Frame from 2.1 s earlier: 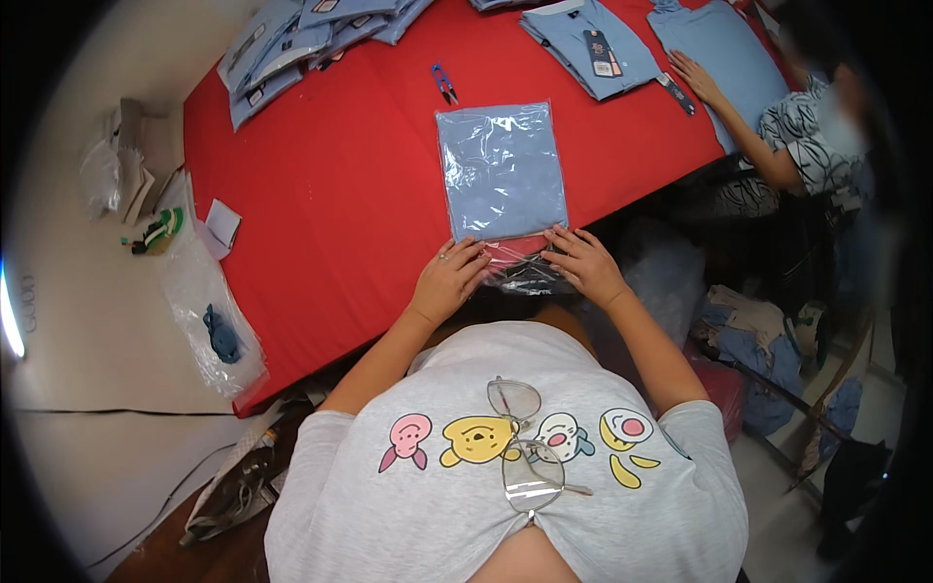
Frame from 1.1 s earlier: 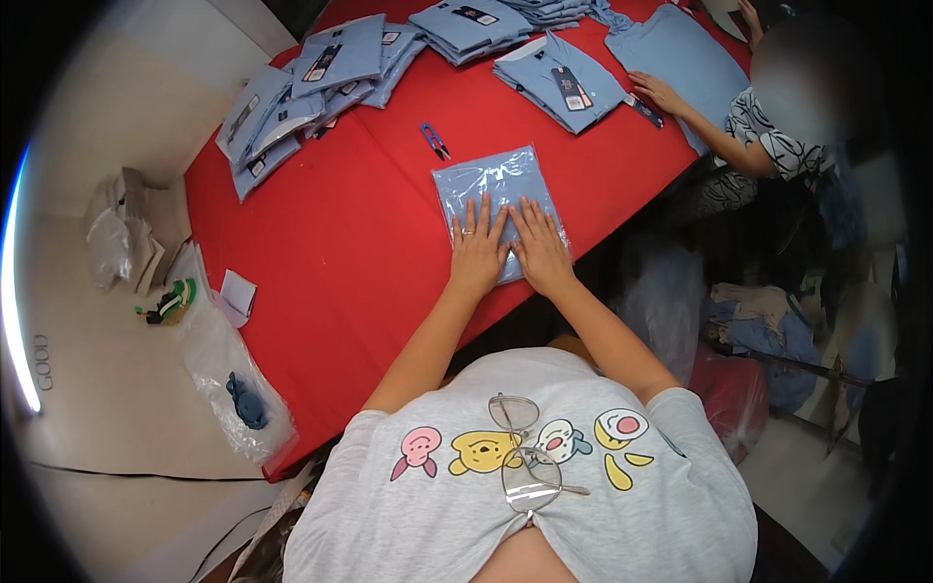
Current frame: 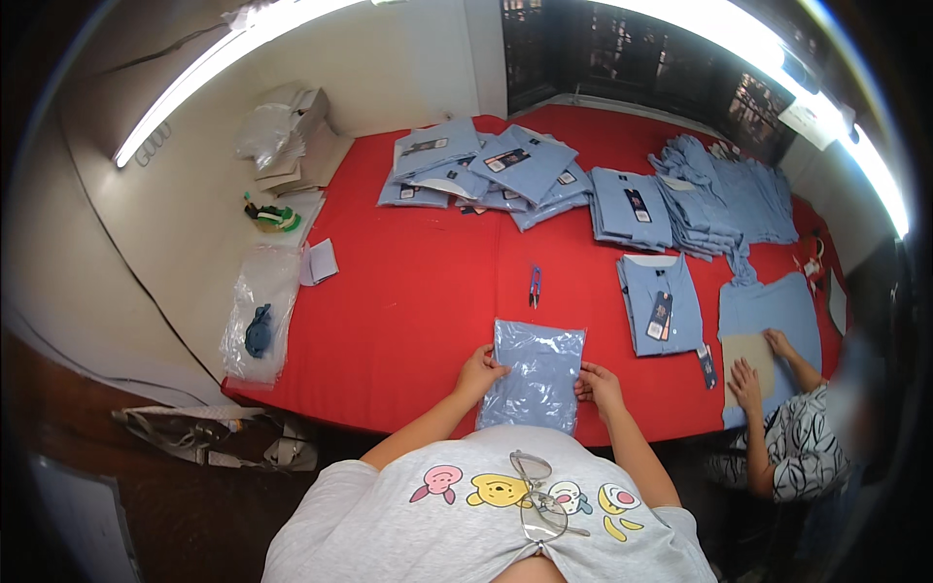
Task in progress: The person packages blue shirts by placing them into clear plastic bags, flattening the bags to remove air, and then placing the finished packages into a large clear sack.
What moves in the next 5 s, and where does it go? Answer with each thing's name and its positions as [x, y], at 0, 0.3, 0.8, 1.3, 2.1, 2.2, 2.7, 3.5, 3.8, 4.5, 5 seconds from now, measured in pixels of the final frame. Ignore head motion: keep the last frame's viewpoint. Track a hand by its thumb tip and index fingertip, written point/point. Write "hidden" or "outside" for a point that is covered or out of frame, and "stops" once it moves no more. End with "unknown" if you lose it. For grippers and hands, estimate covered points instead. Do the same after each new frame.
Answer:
bagged blue shirt: [534, 379] [525, 371] [502, 354] [496, 163] [475, 272] stops
left hand: [508, 370]/[491, 351] [500, 362]/[488, 360] [410, 366]/[387, 353] [411, 369]/[389, 355] [395, 363]/[377, 350] [392, 363]/[375, 350] [394, 359]/[382, 345] [403, 365]/[388, 351] [401, 364]/[388, 350] [409, 357]/[404, 339] [410, 337]/[404, 317]
right hand: [582, 372]/[578, 367] [554, 384]/[558, 383] [527, 339]/[521, 329] [515, 199]/[499, 173] [762, 314]/[719, 259] [867, 295]/[832, 219] unknown

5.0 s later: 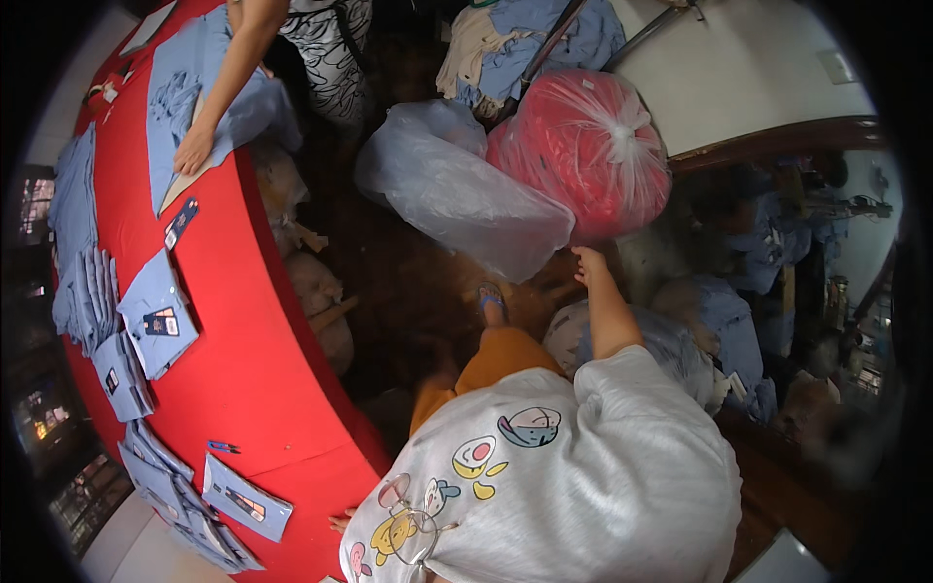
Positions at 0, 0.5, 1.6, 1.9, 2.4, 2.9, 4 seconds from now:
bagged blue shirt: [245, 498] [245, 498] [245, 498] [245, 498] [245, 498] [241, 500] [265, 454]
large clear plastic sack: [459, 189] [470, 218] [414, 280] [389, 271] [391, 243] [360, 268] [427, 242]
left hand: [330, 505]/[318, 518] [489, 345]/[440, 316] [399, 434]/[407, 435] [363, 433]/[378, 426] [339, 474]/[252, 468] [247, 492]/[235, 513] [260, 497]/[226, 457]
right hand: [563, 246]/[572, 248] [444, 295]/[454, 306] [495, 198]/[520, 176] [448, 102]/[429, 111] [444, 55]/outside [396, 323]/[347, 300] [572, 238]/[570, 222]

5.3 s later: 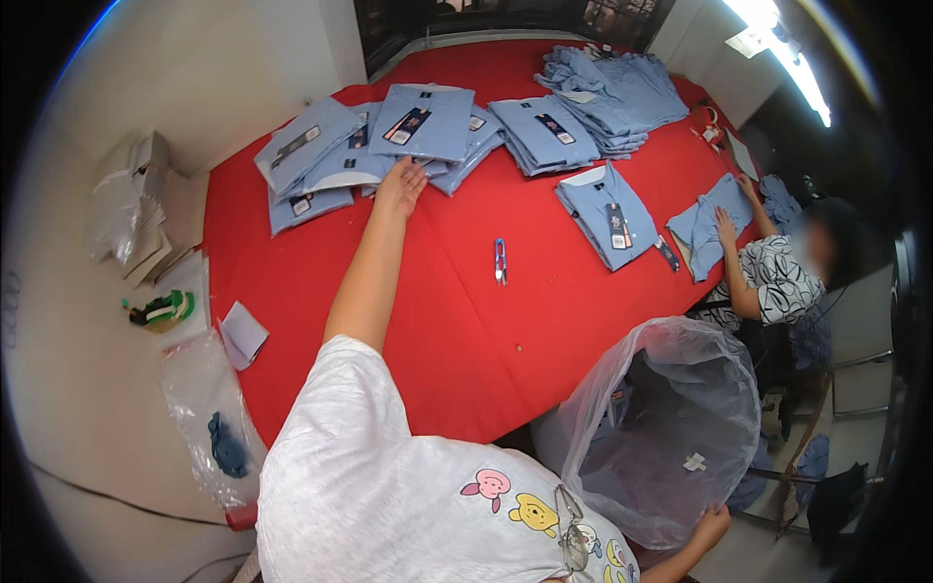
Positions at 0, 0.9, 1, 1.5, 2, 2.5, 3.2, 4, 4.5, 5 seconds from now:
bagged blue shirt: [423, 121] [669, 329] [701, 394] hidden hidden hidden hidden hidden hidden hidden
bagged blue shirt: [347, 157] [347, 157] [347, 157] [347, 157] [358, 152] [379, 164] [705, 433] hidden hidden hidden
bagged blue shirt: [306, 143] [306, 143] [306, 143] [306, 143] [306, 143] [306, 143] [306, 143] [306, 143] [312, 145] [338, 236]
bagged blue shirt: hidden hidden hidden hidden hidden hidden [382, 138] [382, 138] [382, 138] [415, 247]
left hand: [402, 157]/[410, 157] [625, 281]/[623, 277] [678, 353]/[674, 353] [567, 313]/[575, 318] [341, 172]/[345, 173] [372, 175]/[364, 170] [703, 408]/[704, 402] [365, 188]/[340, 164] [357, 176]/[355, 139] [376, 301]/[382, 258]
right hand: [712, 507]/[713, 503] [726, 498]/[728, 492] [724, 497]/[727, 492] [723, 512]/[726, 507] [714, 500]/[719, 495] [711, 503]/[717, 498] [712, 497]/[714, 491] [719, 489]/[721, 488] [719, 508]/[723, 507] [719, 490]/[722, 487]

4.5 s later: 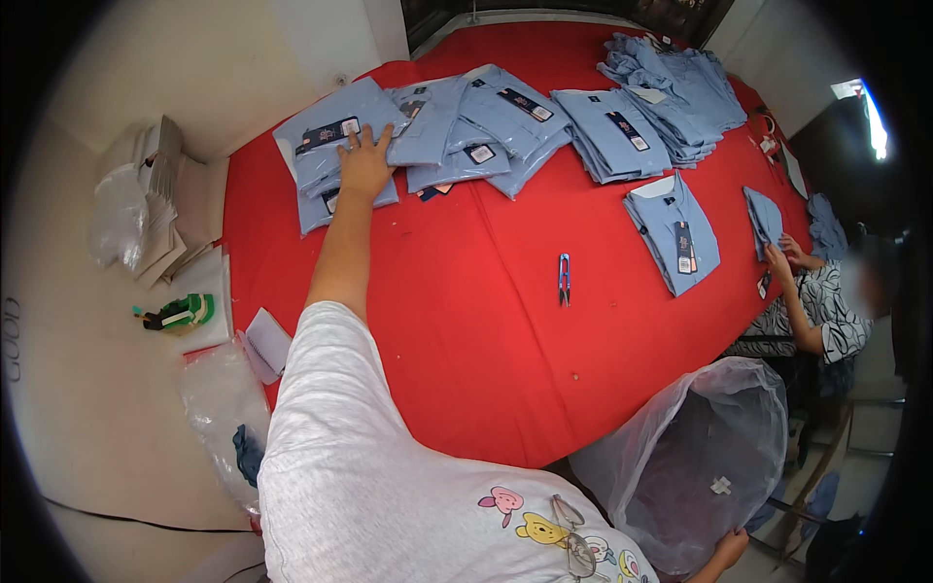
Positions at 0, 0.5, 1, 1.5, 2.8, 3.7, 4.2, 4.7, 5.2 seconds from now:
large clear plastic sack: [692, 459] [695, 452] [693, 433] [696, 448] [695, 432] [689, 435] [700, 452] [688, 445] [693, 430]
bagged blue shirt: [338, 131] [373, 244] [401, 318] [408, 341] [543, 423] [612, 422] [711, 465] hidden hidden
bagged blue shirt: [424, 121] [465, 261] [480, 379] [480, 379] [549, 405] [632, 422] [721, 464] hidden hidden
left hand: [392, 166]/[389, 124] [415, 314]/[424, 267] [399, 342]/[384, 299] [395, 309]/[392, 291] [535, 405]/[518, 348] [584, 395]/[592, 352] [703, 444]/[707, 423] [692, 426]/[687, 399] [360, 222]/[368, 222]
right hand: [735, 532]/[738, 530] [737, 514]/[740, 510] [746, 481]/[748, 480] [740, 505]/[739, 507] [734, 498]/[736, 498] [730, 511]/[731, 508] [737, 522]/[737, 516] [734, 520]/[734, 516] [744, 494]/[745, 495]

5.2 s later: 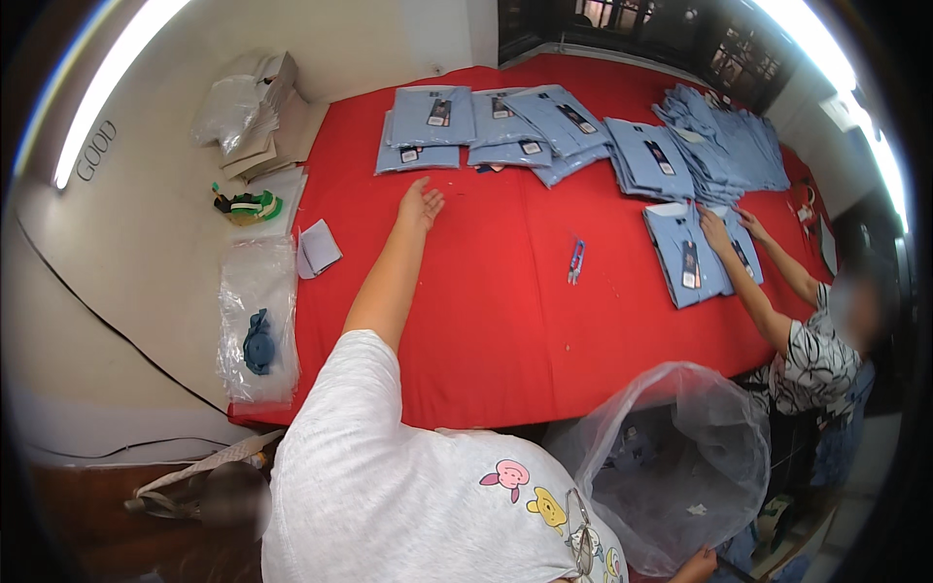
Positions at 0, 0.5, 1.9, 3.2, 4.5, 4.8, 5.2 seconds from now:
large clear plastic sack: [674, 466] [669, 487] [687, 476] [656, 527] [662, 495] [663, 483] [658, 493]
bagged blue shirt: [432, 115] [445, 109] [419, 374] [678, 507] hidden hidden hidden
bagged blue shirt: [415, 149] [429, 142] [441, 345] [695, 500] hidden hidden hidden
left hand: [430, 175]/[436, 181] [421, 126]/[412, 137] [418, 350]/[428, 291] [693, 448]/[689, 427] [562, 263]/[571, 267] [479, 165]/[486, 177] [482, 140]/[492, 146]
right hand: [707, 548]/[707, 551] [699, 564]/[697, 571] [699, 532]/[701, 537] outside [704, 576]/[705, 576] [707, 556]/[709, 558] [700, 557]/[702, 561]

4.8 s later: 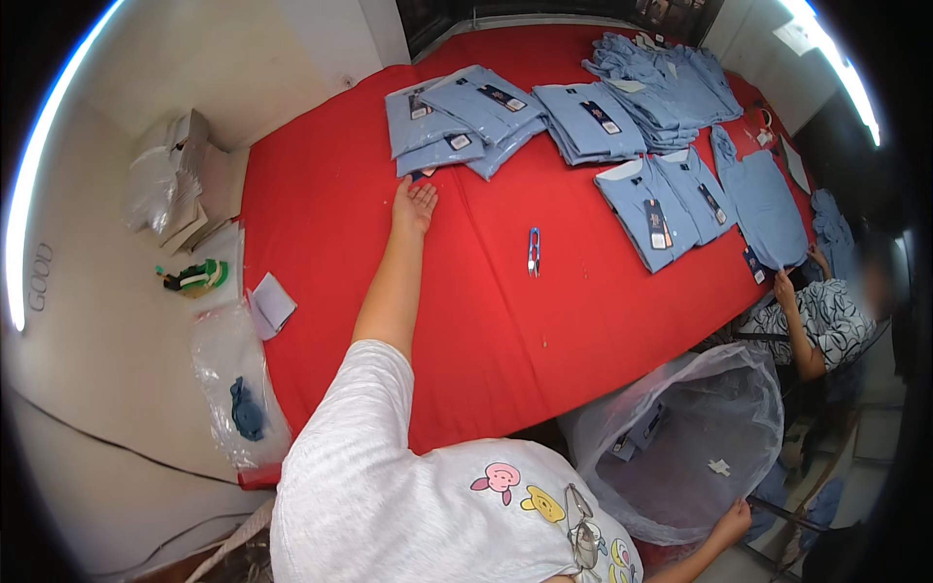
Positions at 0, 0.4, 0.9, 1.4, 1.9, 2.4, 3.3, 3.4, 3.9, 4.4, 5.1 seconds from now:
bagged blue shirt: [484, 102] [484, 102] [479, 99] [484, 102] [744, 384] hidden hidden hidden hidden hidden hidden
bagged blue shirt: [439, 152] [439, 152] [439, 152] [439, 152] [439, 152] [439, 152] [415, 133] [415, 134] [440, 217] [668, 444] hidden
bagged blue shirt: [417, 117] [417, 117] [417, 117] [417, 117] [417, 117] [417, 117] [409, 102] [407, 98] [405, 111] stops
left hand: [407, 173]/[419, 183] [404, 147]/[417, 149] [458, 127]/[467, 134] [501, 114]/[490, 109] [726, 388]/[730, 384] [564, 288]/[573, 289] [405, 123]/[405, 140] [405, 126]/[404, 139] [414, 222]/[421, 219] [646, 417]/[634, 397] [456, 161]/[460, 162]
right hand: [740, 500]/[742, 501] [732, 505]/[735, 507] [733, 503]/[737, 503] [732, 505]/[738, 502] [736, 496]/[741, 495] [723, 530]/[727, 526] [721, 525]/[725, 524] [723, 525]/[726, 525] [734, 500]/[738, 506] [728, 501]/[732, 500] [727, 516]/[730, 516]

